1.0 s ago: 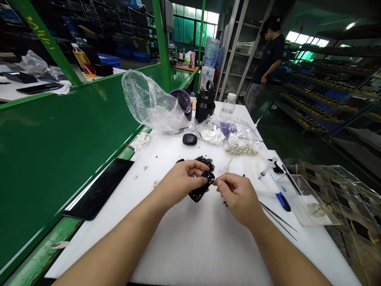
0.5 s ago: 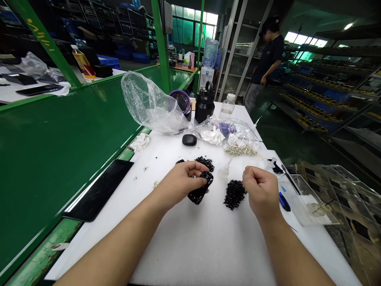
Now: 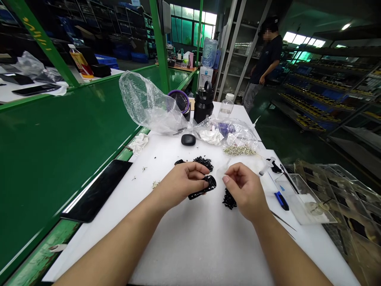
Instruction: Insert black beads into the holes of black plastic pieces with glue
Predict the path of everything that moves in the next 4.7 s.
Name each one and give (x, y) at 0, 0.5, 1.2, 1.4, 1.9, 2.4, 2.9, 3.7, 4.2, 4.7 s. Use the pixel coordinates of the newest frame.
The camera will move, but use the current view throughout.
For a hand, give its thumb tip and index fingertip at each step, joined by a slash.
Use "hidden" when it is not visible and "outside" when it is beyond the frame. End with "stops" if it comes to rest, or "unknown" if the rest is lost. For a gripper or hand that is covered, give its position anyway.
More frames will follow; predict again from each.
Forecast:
black plastic piece with holes: (202, 187) (199, 187) (209, 197) (204, 194) (208, 191) (204, 186) (202, 189) (207, 193) (208, 194) (210, 195)
tiny cream-colored bead: hidden hidden hidden hidden hidden (188, 182) (190, 180) (193, 187) (194, 187) (194, 190)
left hand: (210, 183)/(208, 174) (209, 178)/(204, 170) (166, 162)/(171, 166) (146, 194)/(150, 191) (151, 198)/(151, 201) (186, 183)/(185, 188) (191, 179)/(191, 186) (194, 187)/(190, 198) (196, 188)/(190, 196) (197, 189)/(194, 192)
right hand: (225, 178)/(230, 181) (221, 180)/(222, 189) (210, 198)/(204, 187) (208, 199)/(206, 196) (208, 194)/(205, 179) (205, 186)/(206, 182) (203, 190)/(200, 183) (210, 193)/(199, 183) (211, 193)/(200, 183) (211, 194)/(202, 184)

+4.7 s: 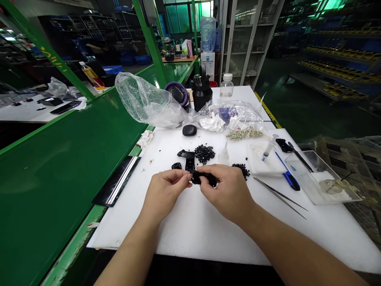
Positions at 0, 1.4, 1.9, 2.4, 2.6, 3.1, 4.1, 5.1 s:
black plastic piece with holes: (177, 167) (177, 167) (177, 167) (177, 167) (177, 167) (195, 173) (207, 173) (214, 199)
small syringe with blue tip: (269, 149) (269, 149) (269, 149) (269, 149) (269, 149) (269, 149) (266, 146) (256, 167)
left hand: (193, 174)/(192, 177) (195, 195)/(193, 171) unknown
right hand: (204, 177)/(195, 169) (202, 181)/(194, 172) (236, 153)/(232, 145) (241, 148)/(240, 139) (239, 149)/(238, 139) (227, 156)/(233, 138) (257, 150)/(262, 140) (256, 143)/(248, 178)

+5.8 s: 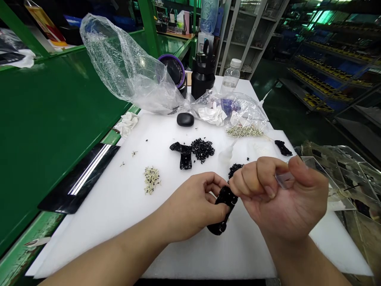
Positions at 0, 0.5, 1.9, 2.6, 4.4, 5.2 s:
black plastic piece with holes: (221, 211) (221, 206) (219, 203) (219, 205) (211, 205) (211, 206)
small syringe with blue tip: (283, 180) (272, 173) (288, 175) (283, 178) (275, 148) (275, 148)
white glue bottle with thin nozzle: (226, 156) (226, 156) (226, 156) (226, 156) hidden (299, 197)
left hand: (231, 209)/(231, 192) (227, 204)/(230, 192) (228, 200)/(225, 187) (226, 202)/(225, 189) (222, 198)/(215, 197) (227, 202)/(216, 199)
right hand: (295, 154)/(280, 196) (284, 153)/(265, 193) (304, 151)/(281, 189) (299, 154)/(275, 191) unknown

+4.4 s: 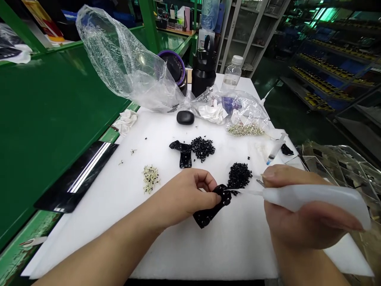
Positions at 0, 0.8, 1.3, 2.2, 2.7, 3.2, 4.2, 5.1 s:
black plastic piece with holes: (212, 206) (212, 207) (212, 207) (210, 204) (210, 203) (210, 203) (199, 179) (201, 184)
white glue bottle with thin nozzle: hidden (304, 199) (304, 197) (320, 208) (317, 204) (261, 170) (226, 149) (225, 153)
left hand: (223, 198)/(215, 198) (228, 202)/(217, 199) (225, 200)/(216, 198) (223, 195)/(212, 193) (222, 193)/(211, 193) (222, 193)/(209, 192) (209, 170)/(197, 171) (214, 177)/(205, 180)

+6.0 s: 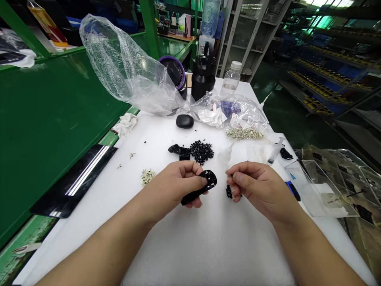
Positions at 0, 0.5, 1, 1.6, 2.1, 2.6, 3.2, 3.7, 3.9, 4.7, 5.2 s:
tiny black bead: (227, 172) (224, 174) hidden hidden (222, 176) (219, 179) (219, 180) (220, 181) (219, 182) (216, 188) (215, 189)
left hand: (212, 179)/(203, 183) (212, 183)/(205, 184) (212, 181)/(204, 183) (211, 178)/(205, 183) (211, 179)/(204, 183) (210, 177)/(204, 182) (210, 177)/(205, 182) (208, 178)/(204, 183) (208, 177)/(204, 182) (208, 184)/(207, 185) (209, 186)/(207, 187)
right hand: (232, 175)/(226, 173) (230, 179)/(226, 175) (231, 181)/(231, 175) (229, 182)/(231, 176) (227, 178)/(224, 175) (222, 180)/(225, 175) (223, 181)/(223, 178) (222, 184)/(222, 178) (221, 185)/(221, 178) (218, 190)/(219, 185) (220, 190)/(216, 193)

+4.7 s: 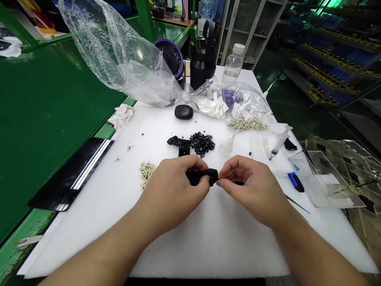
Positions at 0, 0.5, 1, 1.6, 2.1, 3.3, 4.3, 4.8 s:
black plastic piece with holes: (202, 176) (202, 176) (202, 175) (205, 177) (207, 179) (206, 183) (200, 173) (202, 176)
left hand: (208, 177)/(208, 178) (209, 178)/(208, 179) (210, 177)/(207, 179) (212, 180)/(211, 179) (216, 184)/(214, 182) (218, 192)/(206, 197) (214, 182)/(201, 187) (218, 184)/(204, 189)
right hand: (219, 182)/(220, 177) (221, 182)/(217, 185) (223, 183)/(217, 187) (221, 185)/(222, 184) (222, 190)/(227, 184) (221, 201)/(231, 189) outside (361, 182)/(359, 184)

